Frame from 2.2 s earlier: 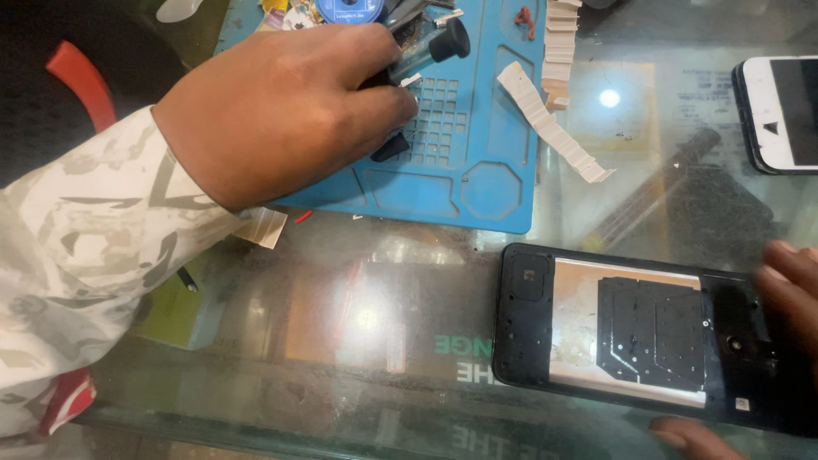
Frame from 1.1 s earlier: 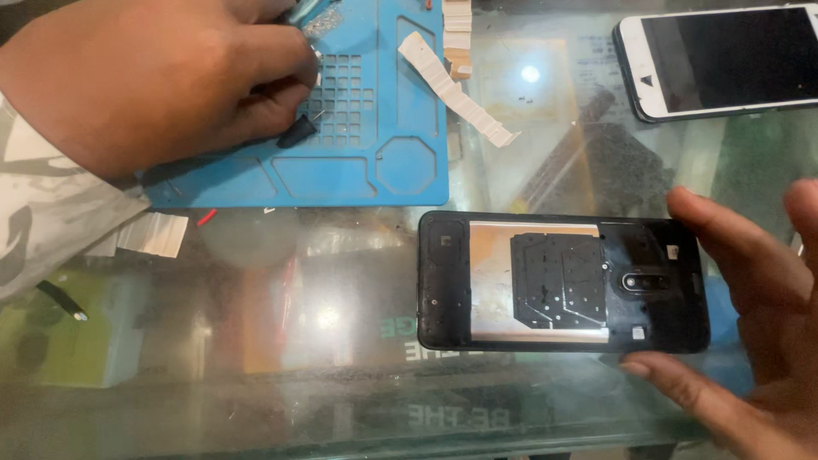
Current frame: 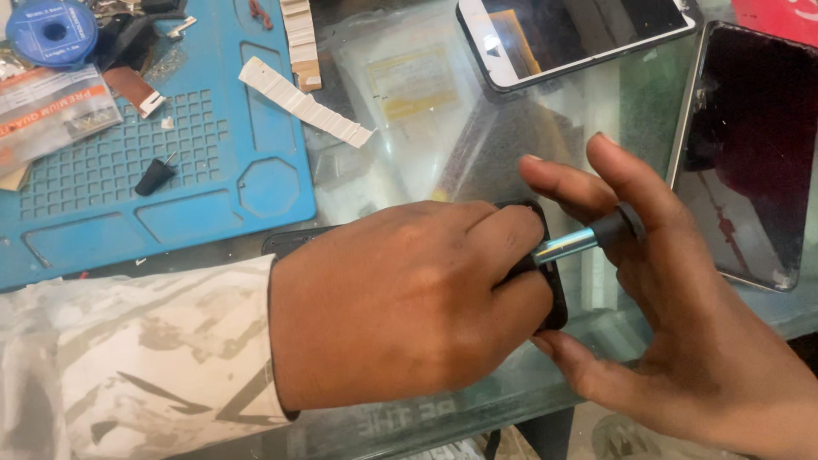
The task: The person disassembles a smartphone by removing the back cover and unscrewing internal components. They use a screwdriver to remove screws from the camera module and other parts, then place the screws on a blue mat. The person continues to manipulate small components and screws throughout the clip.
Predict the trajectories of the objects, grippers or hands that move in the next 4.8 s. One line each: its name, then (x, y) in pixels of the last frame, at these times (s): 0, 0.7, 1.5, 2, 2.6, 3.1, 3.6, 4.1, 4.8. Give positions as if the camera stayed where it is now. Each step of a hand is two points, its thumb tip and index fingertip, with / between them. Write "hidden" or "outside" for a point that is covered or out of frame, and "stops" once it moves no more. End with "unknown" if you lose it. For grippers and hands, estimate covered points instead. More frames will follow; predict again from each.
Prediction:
blue and black precision screwdriver: (543, 253) (546, 263) (565, 182) (578, 218) (585, 205) (604, 240) (593, 246) (579, 254) (607, 249)
left hand: (503, 333)/(494, 305) (510, 337)/(513, 303) (557, 227)/(576, 40) (581, 249)/(683, 109) (604, 235)/(767, 142) (704, 224)/outside (676, 265)/outside (559, 299)/(722, 183) (563, 283)/(719, 218)
right hand: (555, 351)/(586, 145) (548, 354)/(592, 136) (529, 334)/(557, 265) (537, 329)/(555, 259) (537, 329)/(561, 271) (537, 332)/(566, 275) (543, 334)/(569, 276) (543, 341)/(576, 283) (537, 337)/(565, 278)

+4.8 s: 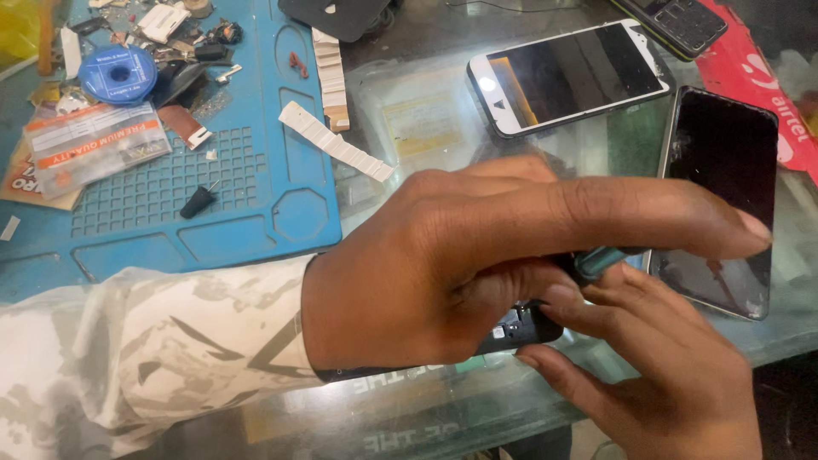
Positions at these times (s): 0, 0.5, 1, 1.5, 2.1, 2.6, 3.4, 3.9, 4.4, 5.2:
blue and black precision screwdriver: (585, 266) (578, 262) (564, 300) (497, 150) (453, 210) (450, 210) (457, 216) (500, 226) (496, 231) (497, 222)
left hand: (554, 293)/(661, 242) (570, 313)/(658, 213) (578, 293)/(686, 180) (509, 208)/(525, 17) (455, 251)/(445, 136) (455, 251)/(447, 137) (455, 258)/(464, 147) (485, 268)/(547, 186) (502, 291)/(580, 185) (489, 297)/(557, 171)
right hand: (532, 354)/(555, 299) (531, 354)/(552, 297) (526, 355)/(558, 315) (534, 347)/(546, 287) (543, 356)/(552, 299) (542, 357)/(553, 303) (539, 357)/(551, 302) (536, 354)/(549, 298) (533, 353)/(545, 298) (535, 358)/(559, 272)

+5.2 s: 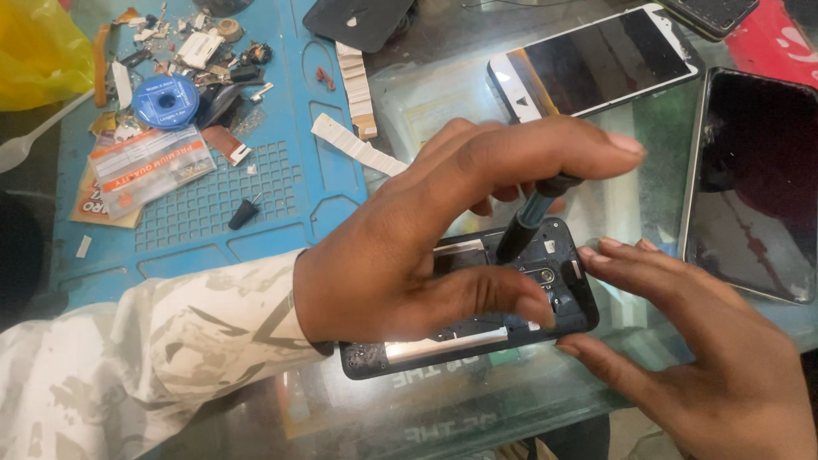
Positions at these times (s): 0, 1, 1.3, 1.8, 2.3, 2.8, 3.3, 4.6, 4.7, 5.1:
blue and black precision screwdriver: (528, 218) (545, 237) (533, 221) (522, 220) (514, 223) (523, 241) (372, 25) (397, 56) stops
left hand: (523, 290)/(584, 169) (512, 276)/(607, 189) (530, 272)/(577, 180) (541, 286)/(592, 164) (541, 287)/(562, 162) (533, 295)/(568, 184) (357, 69)/outside (404, 101)/outside stops
right hand: (571, 353)/(593, 267) (570, 348)/(591, 256) (571, 349)/(595, 258) (566, 348)/(590, 266) (565, 345)/(586, 264) (567, 344)/(589, 263) (572, 343)/(579, 284) (573, 359)/(580, 296) stops

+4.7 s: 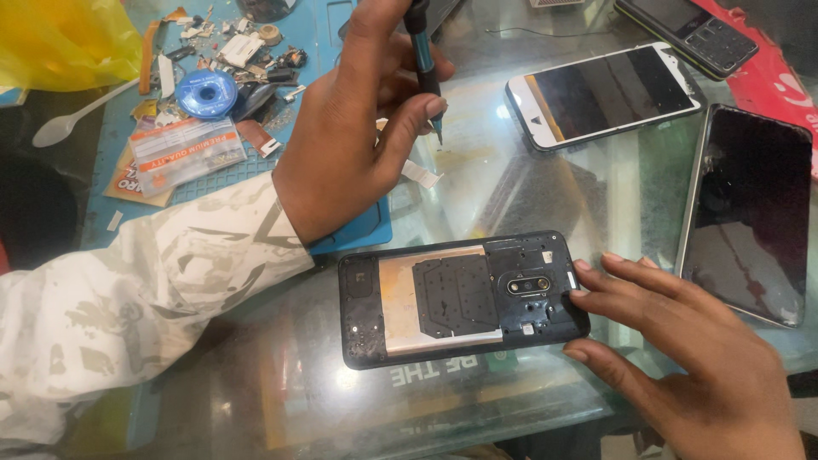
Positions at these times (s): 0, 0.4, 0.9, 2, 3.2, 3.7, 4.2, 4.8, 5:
blue and black precision screwdriver: (424, 61) (424, 63) (423, 66) (428, 70) (434, 277) (421, 407) (356, 320) (274, 210) (280, 203)
left hand: (426, 103)/outside (425, 103)/(398, 1) (425, 103)/(396, 4) (430, 114)/(404, 13) (431, 296)/(408, 265) (352, 362)/(353, 385) (403, 373)/(410, 350) (316, 212)/(316, 200) (316, 215)/(316, 204)
right hand: (574, 352)/(581, 292) (574, 352)/(581, 291) (576, 352)/(580, 292) (575, 351)/(580, 289) (591, 332)/(586, 266) (486, 172)/(480, 149) (463, 164)/(460, 148) (471, 167)/(455, 147) (477, 170)/(457, 149)

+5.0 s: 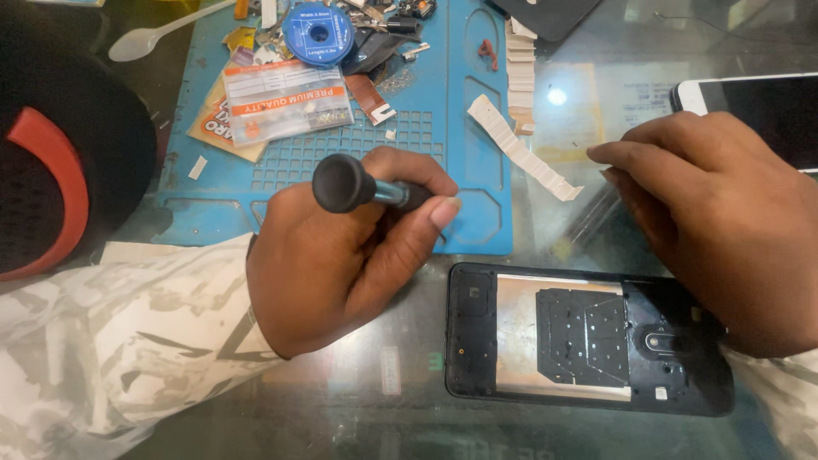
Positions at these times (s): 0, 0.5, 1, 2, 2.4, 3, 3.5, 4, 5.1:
blue and black precision screwdriver: (394, 194) (394, 191) (395, 189) (371, 199) (380, 196) (375, 191) (373, 186) (385, 186) (389, 186)
left hand: (437, 219)/(435, 202) (441, 206)/(434, 198) (440, 199)/(426, 206) (441, 177)/(431, 141) (440, 177)/(429, 152) (434, 176)/(428, 144) (428, 175)/(426, 146) (438, 177)/(431, 146) (440, 179)/(434, 149)
right hand: (618, 185)/(601, 155) (618, 186)/(600, 152) (621, 185)/(604, 150) (490, 224)/(498, 202) (467, 225)/(476, 206) (459, 218)/(462, 200) (467, 222)/(468, 207) (466, 242)/(460, 218) (531, 295)/(506, 282)

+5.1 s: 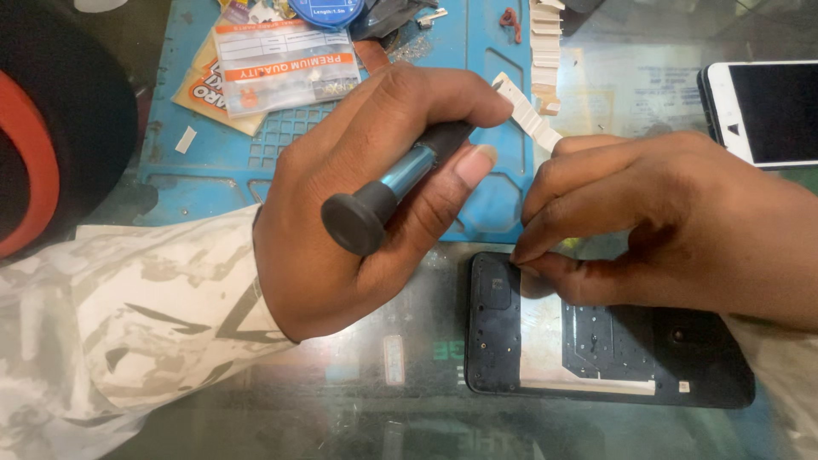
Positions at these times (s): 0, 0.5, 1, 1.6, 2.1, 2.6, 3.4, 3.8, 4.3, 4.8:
blue and black precision screwdriver: (417, 161) (419, 161) (417, 167) (409, 204) (486, 196) (494, 208) (582, 190) (597, 225) (562, 184) (580, 223)
left hand: (477, 155)/(471, 120) (476, 155)/(469, 121) (482, 160)/(475, 123) (505, 243)/(494, 166) (525, 263)/(492, 58) (524, 272)/(507, 102) (516, 243)/(585, 94) (564, 263)/(665, 148) (573, 244)/(596, 103) (573, 265)/(638, 165)
right hand: (552, 285)/(526, 271) (556, 289)/(526, 270) (529, 278)/(523, 267) (539, 269)/(520, 258) (543, 288)/(522, 267) (545, 290)/(525, 267) (534, 279)/(539, 261) (529, 267)/(533, 248) (535, 284)/(540, 258) (555, 274)/(558, 263)

